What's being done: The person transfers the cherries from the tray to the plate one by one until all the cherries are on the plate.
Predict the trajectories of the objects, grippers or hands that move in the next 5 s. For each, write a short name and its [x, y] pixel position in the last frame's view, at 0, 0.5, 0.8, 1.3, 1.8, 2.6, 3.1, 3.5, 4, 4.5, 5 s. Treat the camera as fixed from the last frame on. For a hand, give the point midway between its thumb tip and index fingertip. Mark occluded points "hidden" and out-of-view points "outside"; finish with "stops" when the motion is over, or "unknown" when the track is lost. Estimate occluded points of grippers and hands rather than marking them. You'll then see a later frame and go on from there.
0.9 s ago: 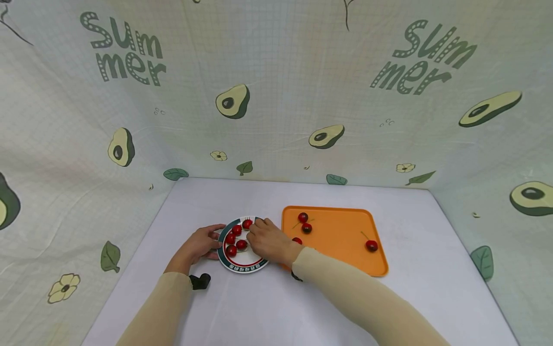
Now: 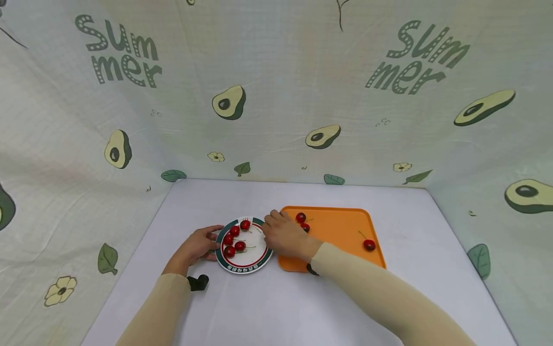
red cherry: [313, 264] [313, 264] [313, 264] [313, 264] [315, 252] [317, 247] [317, 245] [318, 239] [295, 231] [259, 230] [247, 234]
right hand: [267, 237] [304, 234] [313, 245] [316, 256] [330, 253] [333, 252] [332, 252] [333, 247] [310, 238] [276, 234] [261, 235]

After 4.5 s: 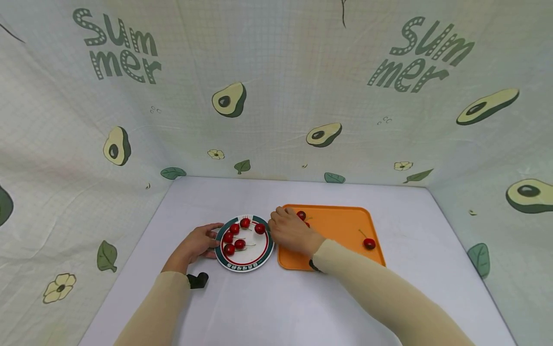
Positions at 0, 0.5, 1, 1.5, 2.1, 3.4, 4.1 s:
red cherry: [259, 229] [247, 232] stops
right hand: [276, 233] [260, 234] [258, 234] [269, 228] [309, 227] [312, 247] [312, 243]

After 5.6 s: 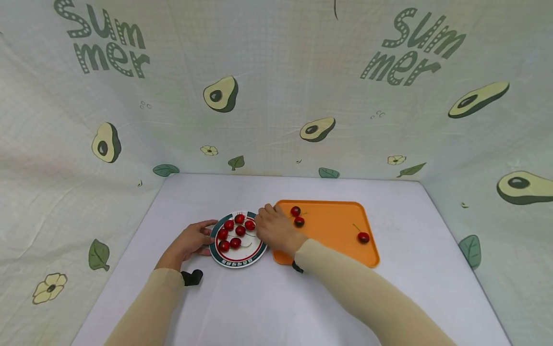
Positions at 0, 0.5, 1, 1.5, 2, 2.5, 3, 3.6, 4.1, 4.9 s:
right hand: [261, 229] [259, 229] [260, 231] [270, 228] [306, 216] [310, 214] [308, 216] [310, 218] stops

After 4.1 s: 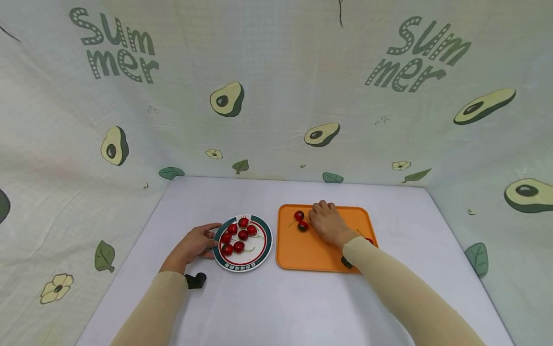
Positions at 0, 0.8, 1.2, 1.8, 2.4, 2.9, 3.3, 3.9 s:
dark red cherry: [302, 226] [304, 226] [303, 224] [302, 225] [283, 227] [254, 244] [245, 256] [246, 258]
right hand: [315, 222] [317, 224] [318, 225] [320, 226] [300, 227] [272, 241] [262, 248] [260, 250]

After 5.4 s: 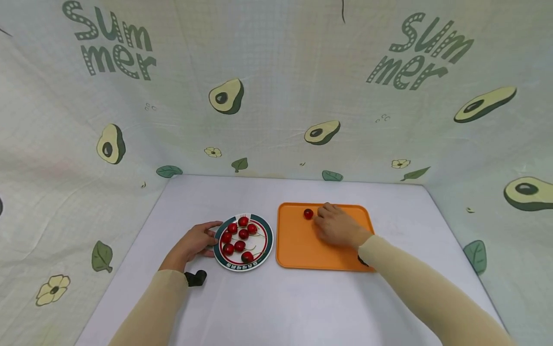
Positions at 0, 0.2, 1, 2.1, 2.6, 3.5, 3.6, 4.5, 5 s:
dark red cherry: [308, 213] [308, 213] [308, 213] [285, 218] [256, 235] [253, 240] stops
right hand: [321, 228] [324, 220] [323, 221] [304, 221] [273, 233] [276, 236] [281, 234] [367, 228] [360, 244]

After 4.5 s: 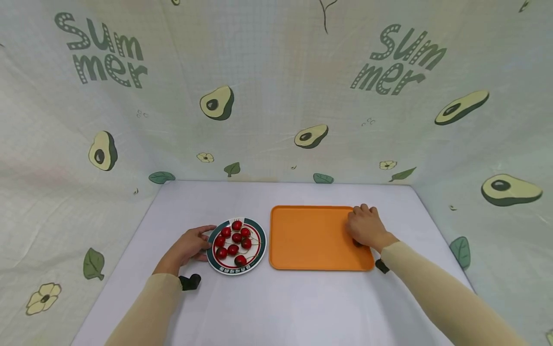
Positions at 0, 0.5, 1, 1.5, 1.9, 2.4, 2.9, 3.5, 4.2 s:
red cherry: [357, 242] [358, 243] [358, 243] [360, 244] [361, 244] [361, 241] [356, 241] [334, 235] [262, 235]
right hand: [356, 228] [350, 243] [367, 246] [373, 256] [375, 260] [375, 260] [372, 257] [351, 247] [279, 240]

